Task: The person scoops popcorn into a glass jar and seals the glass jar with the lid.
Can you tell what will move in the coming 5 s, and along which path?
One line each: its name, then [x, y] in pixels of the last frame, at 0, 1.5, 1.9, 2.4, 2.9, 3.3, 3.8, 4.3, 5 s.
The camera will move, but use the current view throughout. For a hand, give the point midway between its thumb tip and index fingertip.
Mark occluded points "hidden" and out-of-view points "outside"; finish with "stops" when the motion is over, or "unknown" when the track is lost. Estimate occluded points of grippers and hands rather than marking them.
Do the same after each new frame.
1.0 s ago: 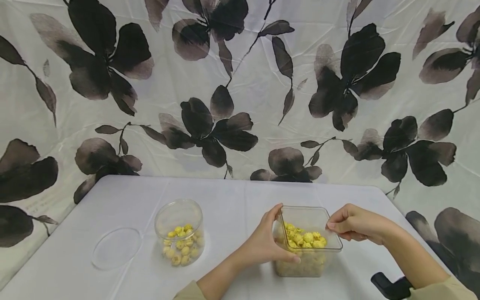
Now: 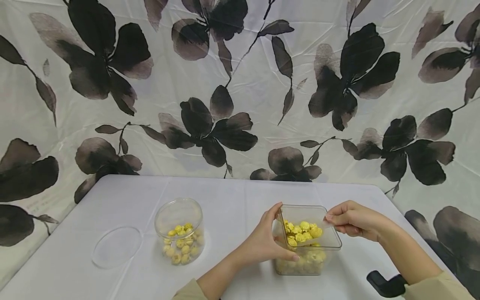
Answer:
translucent plastic scoop: [307, 232] [313, 225] [313, 234] [310, 230] [310, 228] [311, 227] [313, 223] [315, 219] [315, 215]
right hand: [317, 222] [328, 219] [326, 223] [326, 221] [324, 220] [326, 220] [330, 218] [332, 215] [333, 211]

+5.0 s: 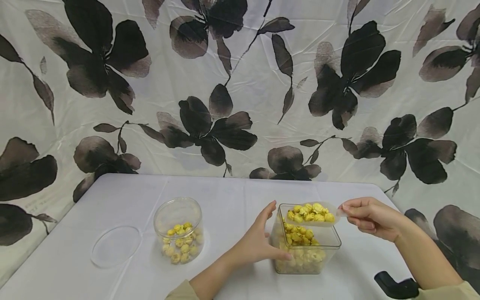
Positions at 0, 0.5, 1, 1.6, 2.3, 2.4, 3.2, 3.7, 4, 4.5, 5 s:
translucent plastic scoop: [314, 215] [312, 212] [305, 208] [297, 205] [277, 198] [275, 197] [256, 195] [246, 194] [235, 195] [219, 200] [206, 205]
left hand: [276, 223] [264, 216] [248, 214] [229, 212] [196, 206] [192, 207] [156, 214] [161, 216] [166, 220] [168, 222] [168, 223]
right hand: [333, 211] [330, 209] [325, 205] [316, 202] [297, 194] [295, 194] [277, 190] [267, 189] [255, 190] [239, 194] [226, 196]

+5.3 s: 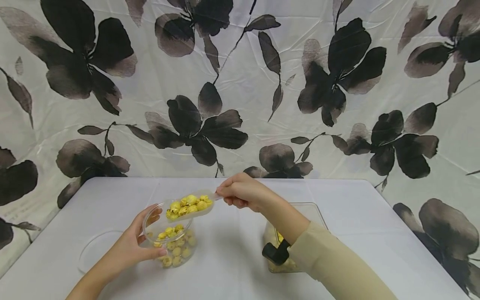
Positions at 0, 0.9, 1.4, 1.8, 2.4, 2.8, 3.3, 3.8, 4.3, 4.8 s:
translucent plastic scoop: [192, 206] [182, 209] [183, 208] [192, 203] [205, 194] [214, 190] [229, 186] [246, 188] [262, 190] [277, 193]
right hand: [210, 194] [195, 194] [197, 193] [210, 192] [227, 186] [236, 182] [251, 181] [269, 185] [281, 187] [298, 191]

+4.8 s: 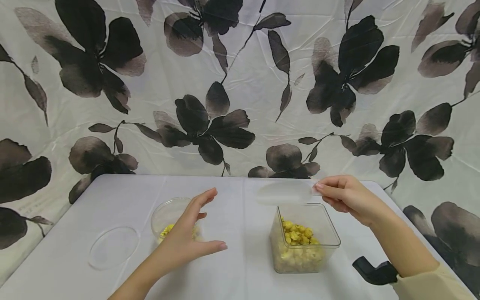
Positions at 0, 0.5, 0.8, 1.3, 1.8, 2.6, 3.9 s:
translucent plastic scoop: [286, 193] [300, 195] [312, 201] [319, 215] [310, 227] stops
left hand: [216, 215] [239, 224] [248, 223] [267, 227] [278, 226] stops
right hand: [307, 191] [320, 190] [331, 194] [326, 203] [308, 221] [307, 216] [308, 216]

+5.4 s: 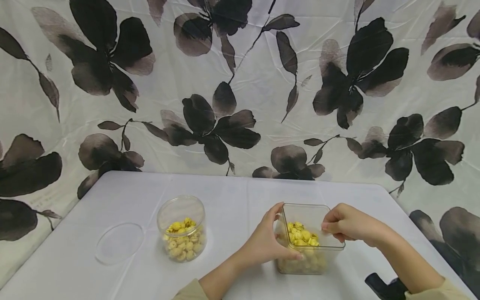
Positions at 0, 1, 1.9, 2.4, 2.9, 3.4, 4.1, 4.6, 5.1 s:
right hand: [318, 231] [323, 228] [321, 222] [319, 220] [315, 221] [326, 226] [328, 226] [331, 227] [333, 226]

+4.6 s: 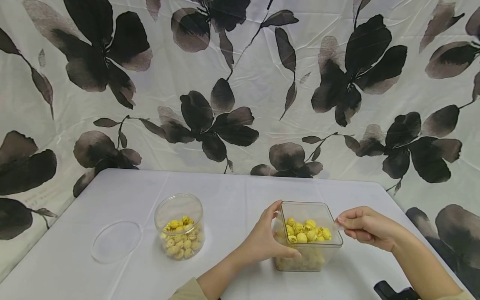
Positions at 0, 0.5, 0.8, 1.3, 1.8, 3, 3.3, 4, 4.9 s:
translucent plastic scoop: [315, 233] [315, 232] [315, 230] [316, 228] [314, 226] [317, 224] [319, 222] [323, 218] [322, 213]
right hand: [329, 225] [331, 224] [333, 223] [333, 223] [330, 220] [334, 220] [336, 219] [341, 216] [341, 211]

